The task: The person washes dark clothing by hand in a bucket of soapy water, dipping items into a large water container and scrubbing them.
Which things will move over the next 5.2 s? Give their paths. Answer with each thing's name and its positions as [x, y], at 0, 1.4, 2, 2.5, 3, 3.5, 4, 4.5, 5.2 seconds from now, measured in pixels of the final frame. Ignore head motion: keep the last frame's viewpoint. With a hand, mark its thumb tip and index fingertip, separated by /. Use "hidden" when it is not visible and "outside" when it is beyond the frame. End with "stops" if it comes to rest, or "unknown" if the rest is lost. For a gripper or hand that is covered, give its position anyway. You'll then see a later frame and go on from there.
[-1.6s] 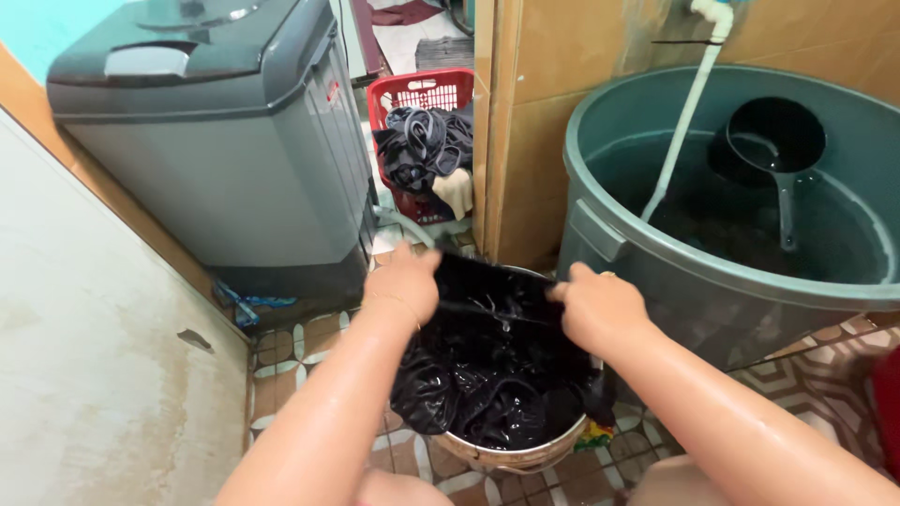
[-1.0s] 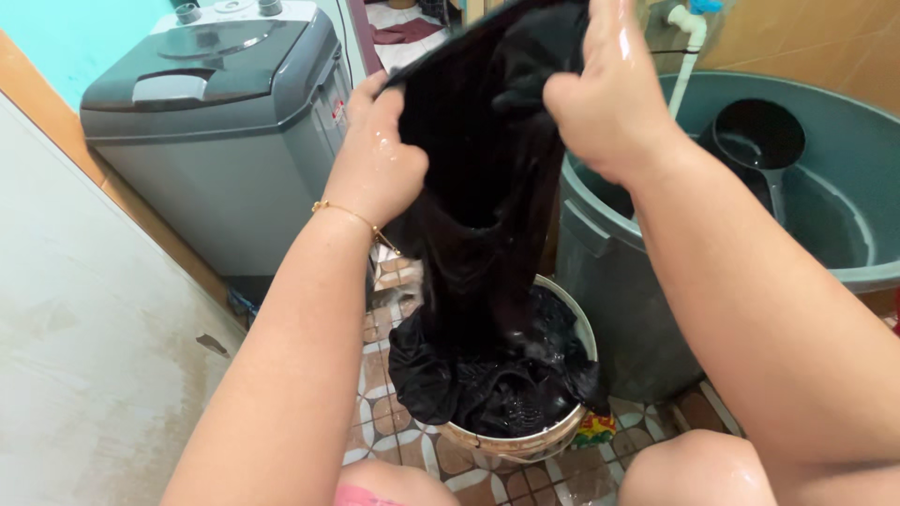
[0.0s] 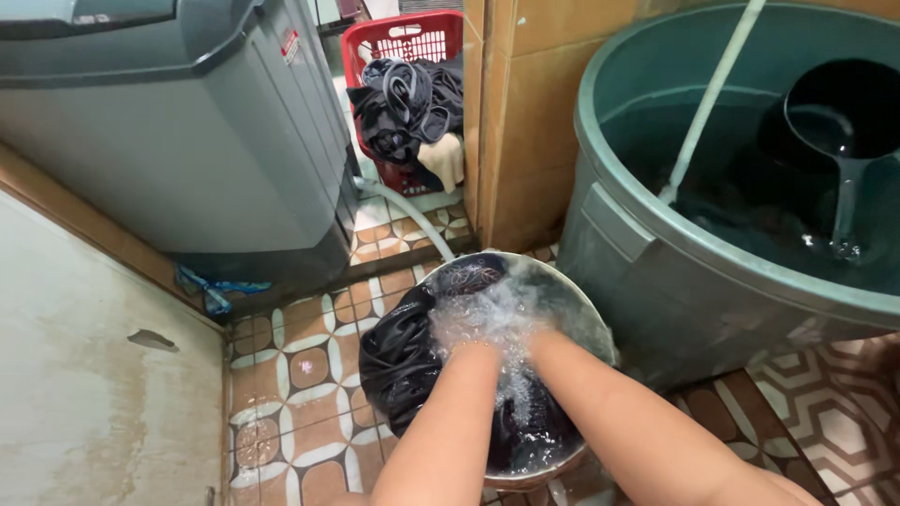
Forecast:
black garment: [492, 309] [540, 186] [502, 316] [521, 310] [550, 295] [498, 298] [522, 288] [526, 337] outside
left hand: [494, 314]/[471, 302] [466, 254]/[431, 216] [506, 345]/[499, 315] [504, 294]/[503, 268] [522, 278]/[482, 271] [444, 264]/[494, 271] [474, 284]/[557, 275] [577, 368]/[540, 331] outside/[896, 320]
right hand: [493, 328]/[502, 302] outside [523, 331]/[532, 330] [544, 324]/[546, 297] [564, 239]/[572, 226] [515, 269]/[528, 255] [601, 257]/[505, 249] [503, 306]/[509, 283] outside

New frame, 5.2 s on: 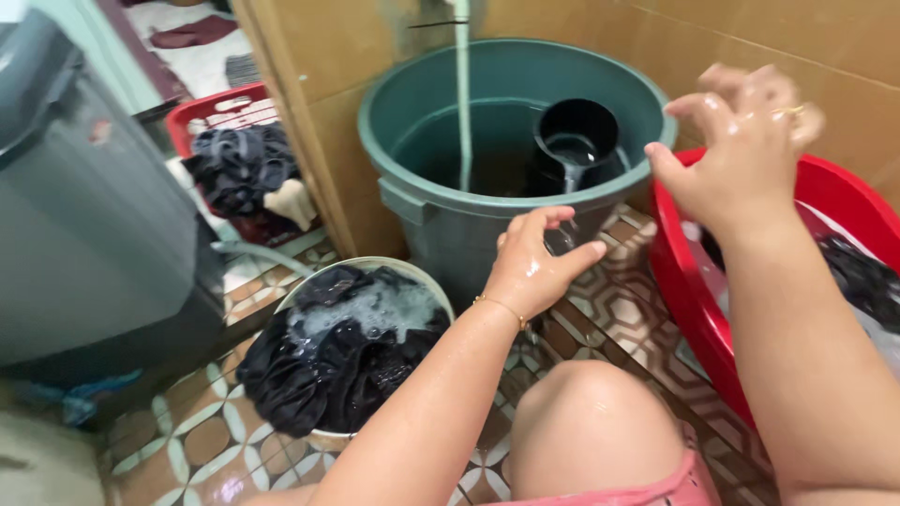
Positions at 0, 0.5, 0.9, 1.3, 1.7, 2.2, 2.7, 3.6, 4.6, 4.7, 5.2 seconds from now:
black elastic-waist trousers: [330, 372] [330, 372] [330, 372] [330, 372] [330, 372] [364, 373] [405, 271] [348, 377] [304, 294] [266, 215] [352, 170]
grey washing machine: [84, 225] [84, 225] outside [23, 198] [10, 223] stops
left hand: [599, 252]/[564, 210] [252, 270]/[224, 284] [174, 240]/[103, 273] [192, 223]/[134, 246] [273, 249]/[253, 241] [362, 363]/[349, 348] [370, 354]/[350, 321] [383, 333]/[374, 323] [313, 276]/[228, 226] [344, 295]/[283, 239] [393, 289]/[383, 279]
right hand: [660, 152]/[680, 117] [358, 326]/[328, 292] [338, 285]/[318, 254] [357, 277]/[349, 274] [385, 328]/[364, 307] [381, 374]/[380, 343] [472, 158]/[469, 133] [381, 349]/[367, 339] [284, 241]/[275, 220] [261, 129]/[260, 125] [385, 17]/[362, 15]

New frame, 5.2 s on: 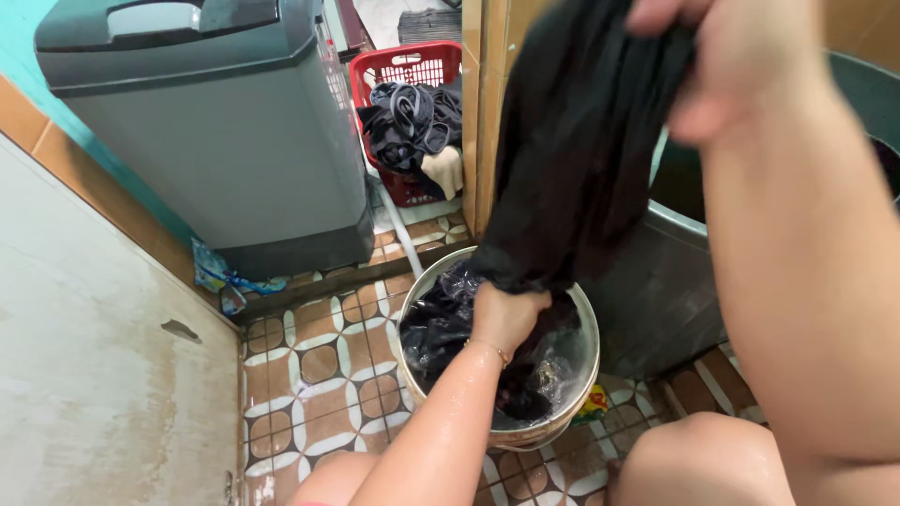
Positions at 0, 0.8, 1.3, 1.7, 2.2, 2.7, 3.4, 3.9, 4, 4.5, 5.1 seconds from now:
black elastic-waist trousers: [577, 162] [476, 344] [490, 334] [536, 259] [535, 296] [515, 304] [514, 200] [478, 205] [489, 202] outside outside
left hand: [549, 294]/[534, 278] [486, 377]/[483, 361] [491, 300]/[482, 268] [566, 290]/[497, 164] [510, 331]/[549, 314] [584, 325]/[544, 302] [541, 327]/[532, 254] [457, 240]/[457, 227] [462, 242]/[460, 233] [803, 338]/[722, 240] [565, 262]/[550, 243]
right hand: outside [503, 353]/[491, 307] [526, 354]/[514, 274] [525, 274]/[535, 209] [600, 273]/[554, 170] [518, 266]/[537, 253] [587, 190]/[569, 169] [519, 240]/[490, 241] [531, 244]/[515, 244] outside [730, 309]/[712, 298]

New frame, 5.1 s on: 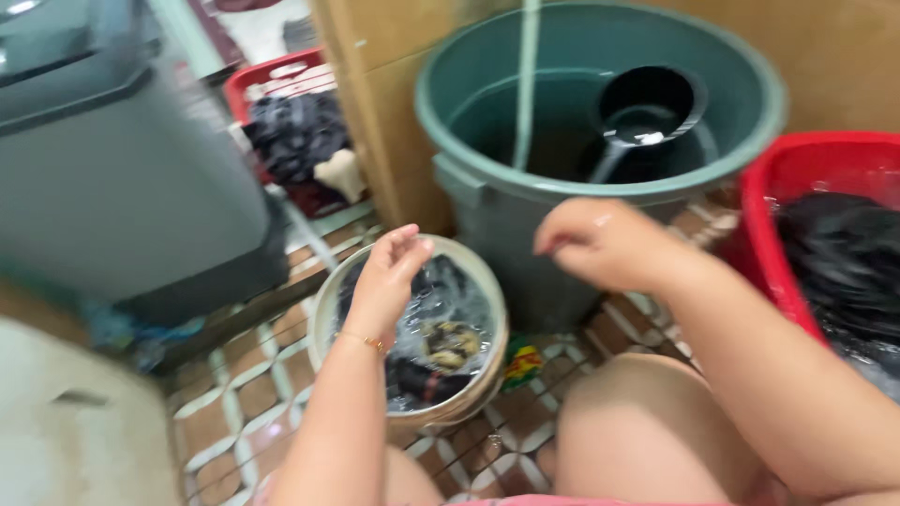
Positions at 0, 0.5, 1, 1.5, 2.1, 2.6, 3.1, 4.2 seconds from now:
black and yellow leaf-print cloth: [450, 342] [415, 355] [410, 265] [397, 279] [430, 279] [416, 295] [402, 295] [414, 272]
left hand: [425, 246]/[416, 232] [371, 295]/[356, 283] [393, 318]/[375, 280] [303, 269]/[293, 254] [375, 329]/[369, 316] [401, 341]/[388, 343] [407, 349]/[401, 345] [392, 363]/[360, 311]
right hand: [565, 254]/[551, 248] [410, 362]/[402, 348] [423, 227]/[433, 200] [418, 199]/[438, 192] [412, 207]/[419, 212] [421, 354]/[408, 324] [405, 356]/[392, 320] [415, 222]/[404, 214]

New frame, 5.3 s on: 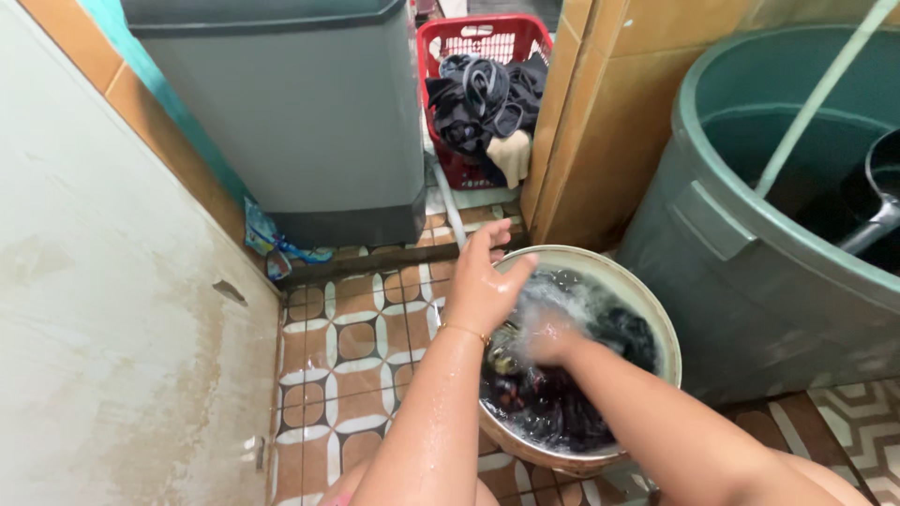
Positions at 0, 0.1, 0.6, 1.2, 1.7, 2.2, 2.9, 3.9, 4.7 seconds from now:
black and yellow leaf-print cloth: [509, 354] [534, 337] [661, 131] [596, 290] [595, 311] [608, 322] [699, 352] hidden hidden
black cloth with red dots: [534, 394] [534, 394] [534, 394] [534, 394] [534, 394] [534, 394] [534, 394] [511, 398] [673, 254]
left hand: [532, 260]/[504, 221] [562, 269]/[506, 206] [586, 285]/[560, 242] [616, 312]/[560, 217] [538, 243]/[583, 264] [612, 336]/[610, 346] [739, 407]/[717, 338] [498, 248]/[485, 240] [583, 359]/[547, 279]
right hand: [504, 324]/[507, 322] [535, 273]/[530, 278] outside [578, 314]/[611, 246] [595, 351]/[617, 284] [632, 257]/[585, 262] [683, 344]/[725, 308] [547, 430]/[523, 381] [800, 204]/[785, 196]

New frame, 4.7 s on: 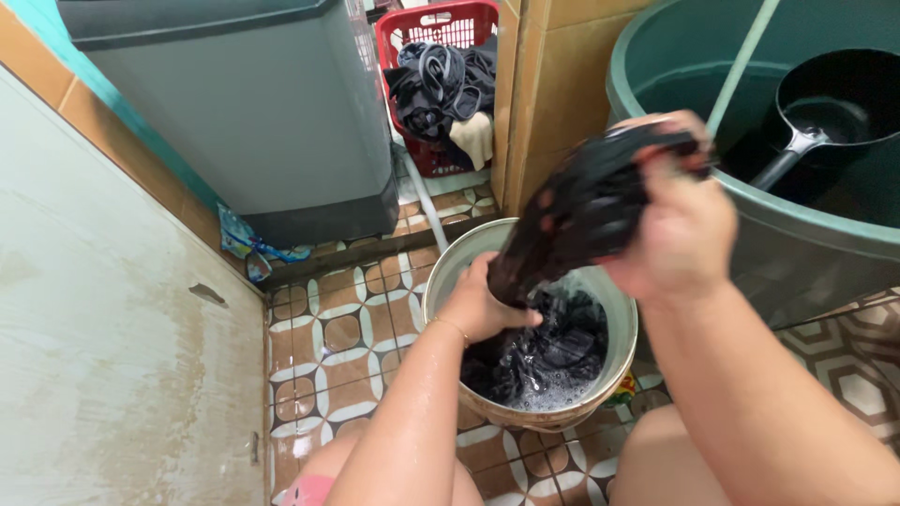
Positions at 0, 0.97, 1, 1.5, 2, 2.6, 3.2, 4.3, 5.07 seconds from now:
black cloth with red dots: [584, 211] [498, 266] [505, 263] [527, 281] [458, 271] [591, 264] [549, 227] [490, 312] [490, 303]
left hand: [535, 321]/[498, 254] [437, 251]/[457, 219] [438, 252]/[456, 220] [477, 232]/[489, 240] [329, 217]/[336, 205] [566, 296]/[567, 263] [430, 209]/[404, 213] [493, 328]/[494, 297] [455, 259]/[457, 248]
right hand: [655, 150]/[645, 145] [536, 237]/[504, 244] [549, 220]/[516, 225] [558, 273]/[526, 234] [559, 244]/[552, 249] [646, 181]/[633, 160] [690, 139]/[692, 134] [529, 342]/[511, 305] [537, 320]/[519, 299]

